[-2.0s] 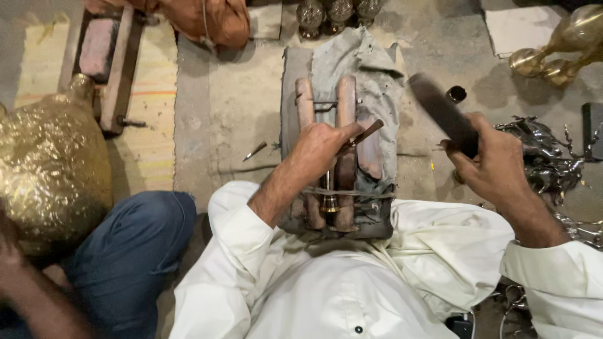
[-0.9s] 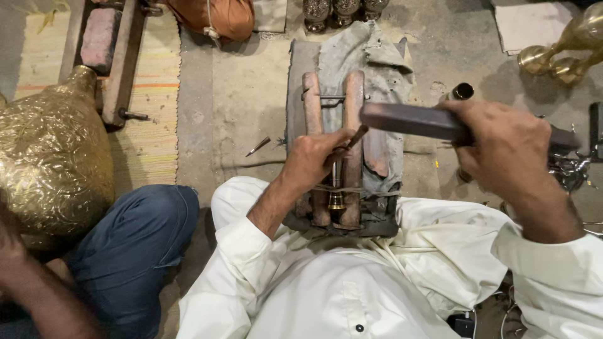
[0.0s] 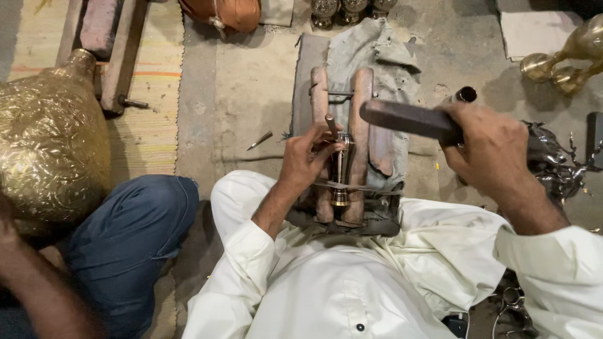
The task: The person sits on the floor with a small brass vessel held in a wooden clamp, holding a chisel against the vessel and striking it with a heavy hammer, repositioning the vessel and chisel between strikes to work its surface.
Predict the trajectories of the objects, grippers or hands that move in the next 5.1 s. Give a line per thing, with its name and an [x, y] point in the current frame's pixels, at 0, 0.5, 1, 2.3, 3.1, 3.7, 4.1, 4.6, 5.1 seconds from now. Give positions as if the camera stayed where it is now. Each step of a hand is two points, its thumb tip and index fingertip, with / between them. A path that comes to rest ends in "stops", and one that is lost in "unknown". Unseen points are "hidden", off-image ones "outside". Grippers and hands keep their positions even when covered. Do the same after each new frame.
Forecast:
dark wooden bar mallet: [448, 127] [425, 66] [399, 75] [436, 142] [454, 159] [457, 156] [457, 151] [446, 140] [462, 144]
slim metal chisel: [334, 132] [323, 132] [321, 139] [344, 148] [365, 150] [357, 156] [331, 152] [334, 160] [341, 158]
left hand: [340, 145]/[340, 128] [337, 144]/[326, 135] [337, 146]/[324, 140] [346, 163]/[343, 142] [346, 164]/[360, 145] [351, 171]/[355, 151] [339, 160]/[332, 150] [346, 167]/[339, 155] [347, 164]/[346, 144]
right hand: [446, 137]/[442, 111] [401, 75]/[388, 61] [384, 83]/[368, 71] [415, 160]/[416, 131] [452, 172]/[449, 138] [452, 167]/[446, 135] [447, 164]/[439, 132] [433, 140]/[422, 119] [449, 151]/[437, 124]

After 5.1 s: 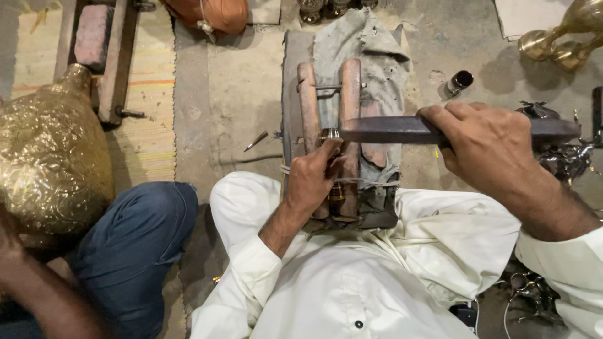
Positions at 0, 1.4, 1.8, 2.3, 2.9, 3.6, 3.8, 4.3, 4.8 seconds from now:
dark wooden bar mallet: [457, 130] [441, 147] [436, 98] [425, 90] [445, 131] [456, 140] [457, 112] [414, 87] [411, 74]
slim metal chisel: [336, 153] [320, 146] [322, 146] [332, 146] [351, 150] [346, 152] [343, 150] [319, 146] [317, 146]
left hand: [343, 159]/[340, 138] [332, 156]/[324, 140] [333, 157]/[325, 142] [341, 158]/[330, 141] [343, 162]/[350, 139] [340, 161]/[348, 140] [337, 160]/[339, 141] [329, 156]/[325, 146] [331, 157]/[323, 152]
right hand: [445, 138]/[430, 112] [446, 163]/[437, 135] [414, 103]/[396, 87] [430, 101]/[416, 78] [447, 145]/[440, 116] [454, 154]/[442, 123] [447, 130]/[449, 97] [389, 93]/[365, 74] [377, 87]/[357, 71]

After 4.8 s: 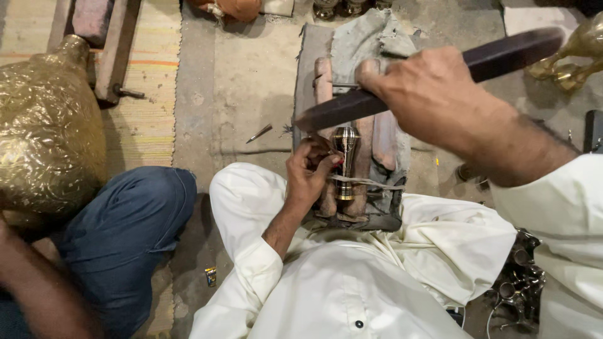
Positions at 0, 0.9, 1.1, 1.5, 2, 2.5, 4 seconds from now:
dark wooden bar mallet: [429, 80] [438, 99] [458, 100] [464, 105] [470, 144] [464, 155] [433, 169]
slim metal chisel: [321, 143] [329, 147] [336, 147] [346, 144] [350, 142] [365, 151] [331, 124]
left hand: [334, 156]/[326, 150] [341, 154]/[330, 144] [347, 157]/[338, 143] [348, 156]/[346, 141] [353, 151]/[351, 128] [347, 159]/[364, 144] [344, 146]/[338, 119]
right hand: [392, 90]/[375, 71] [421, 104]/[404, 87] [434, 102]/[409, 85] [459, 113]/[449, 89] [468, 163]/[462, 130] [465, 166]/[462, 139] [412, 183]/[417, 166]

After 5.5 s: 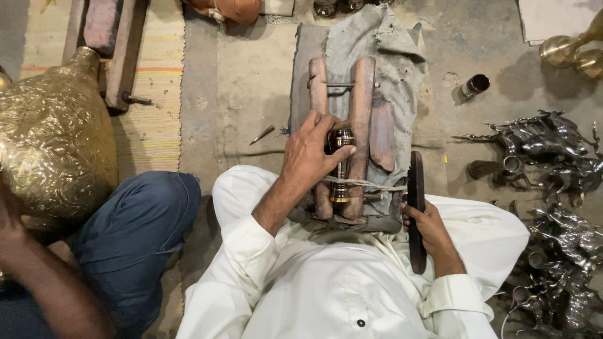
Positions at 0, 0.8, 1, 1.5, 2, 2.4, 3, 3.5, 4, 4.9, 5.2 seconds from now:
dark wooden bar mallet: [416, 212] [417, 211] [416, 212] [415, 212] [434, 186] [423, 128] [468, 120] [468, 118] [474, 114] [483, 137] [468, 145]
slim metal chisel: [334, 125] [334, 124] [342, 125] [292, 133] [323, 137] [324, 143] [355, 133] [330, 138] [340, 142] [369, 136] [373, 134]
left hand: [350, 150]/[337, 125] [348, 141]/[340, 123] [354, 144]/[340, 129] [299, 137]/[297, 128] [336, 147]/[330, 133] [339, 147]/[331, 138] [354, 149]/[353, 131] [342, 148]/[334, 135] [351, 148]/[339, 137] [357, 147]/[365, 130] [359, 148]/[369, 130]
right hand: [397, 202]/[401, 202] [398, 202]/[401, 200] [397, 201]/[401, 200] [396, 201]/[401, 201] [420, 191]/[417, 173] [413, 130]/[410, 107] [469, 133]/[460, 95] [443, 125]/[432, 98] [443, 113]/[426, 90] [475, 159]/[471, 122] [469, 164]/[469, 129]

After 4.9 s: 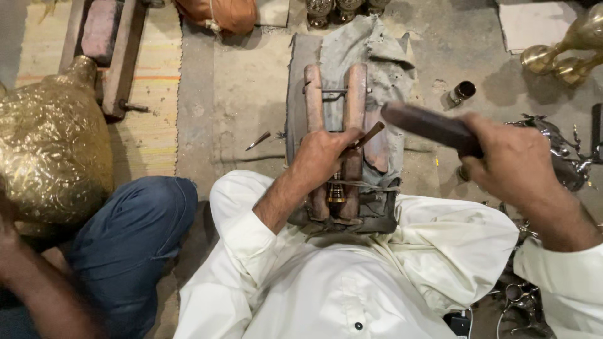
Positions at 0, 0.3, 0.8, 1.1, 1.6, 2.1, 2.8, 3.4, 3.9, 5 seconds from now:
dark wooden bar mallet: [471, 139] [458, 148] [464, 150] [450, 167] [456, 152] [463, 114] [404, 87] [395, 92] [431, 105] [476, 117]
slim metal chisel: [363, 140] [366, 139] [369, 149] [371, 152] [360, 145] [348, 139] [322, 143] [318, 153] [324, 146] [351, 139]
left hand: [351, 152]/[359, 135] [353, 152]/[363, 135] [356, 157]/[363, 145] [354, 162]/[370, 145] [348, 153]/[360, 136] [345, 151]/[344, 131] [336, 154]/[328, 142] [335, 158]/[324, 150] [335, 147]/[329, 136] [343, 146]/[352, 123]
right hand: [465, 161]/[459, 126] [460, 167]/[458, 133] [454, 170]/[463, 141] [451, 183]/[455, 152] [455, 162]/[456, 138] [453, 133]/[460, 101] [390, 91]/[368, 69] [375, 94]/[356, 78] [414, 118]/[397, 95] [460, 126]/[449, 95]

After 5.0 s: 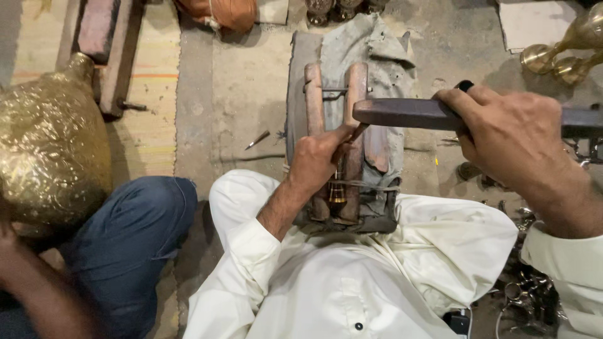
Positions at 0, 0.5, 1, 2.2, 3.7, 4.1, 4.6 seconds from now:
dark wooden bar mallet: [476, 117] [469, 136] [464, 149] [451, 111] [449, 87] [435, 94] [449, 115]
slim metal chisel: [351, 138] [365, 135] [373, 141] [351, 133] [321, 144] [322, 147] [301, 126]
left hand: [343, 146]/[352, 122] [345, 147]/[361, 129] [355, 149]/[368, 137] [348, 145]/[350, 124] [337, 150]/[327, 139] [334, 147]/[326, 139] [322, 135]/[312, 123]
right hand: [460, 126]/[449, 94] [466, 151]/[463, 117] [455, 168]/[460, 137] [453, 130]/[451, 94] [407, 94]/[390, 81] [406, 100]/[390, 84] [432, 124]/[424, 101]

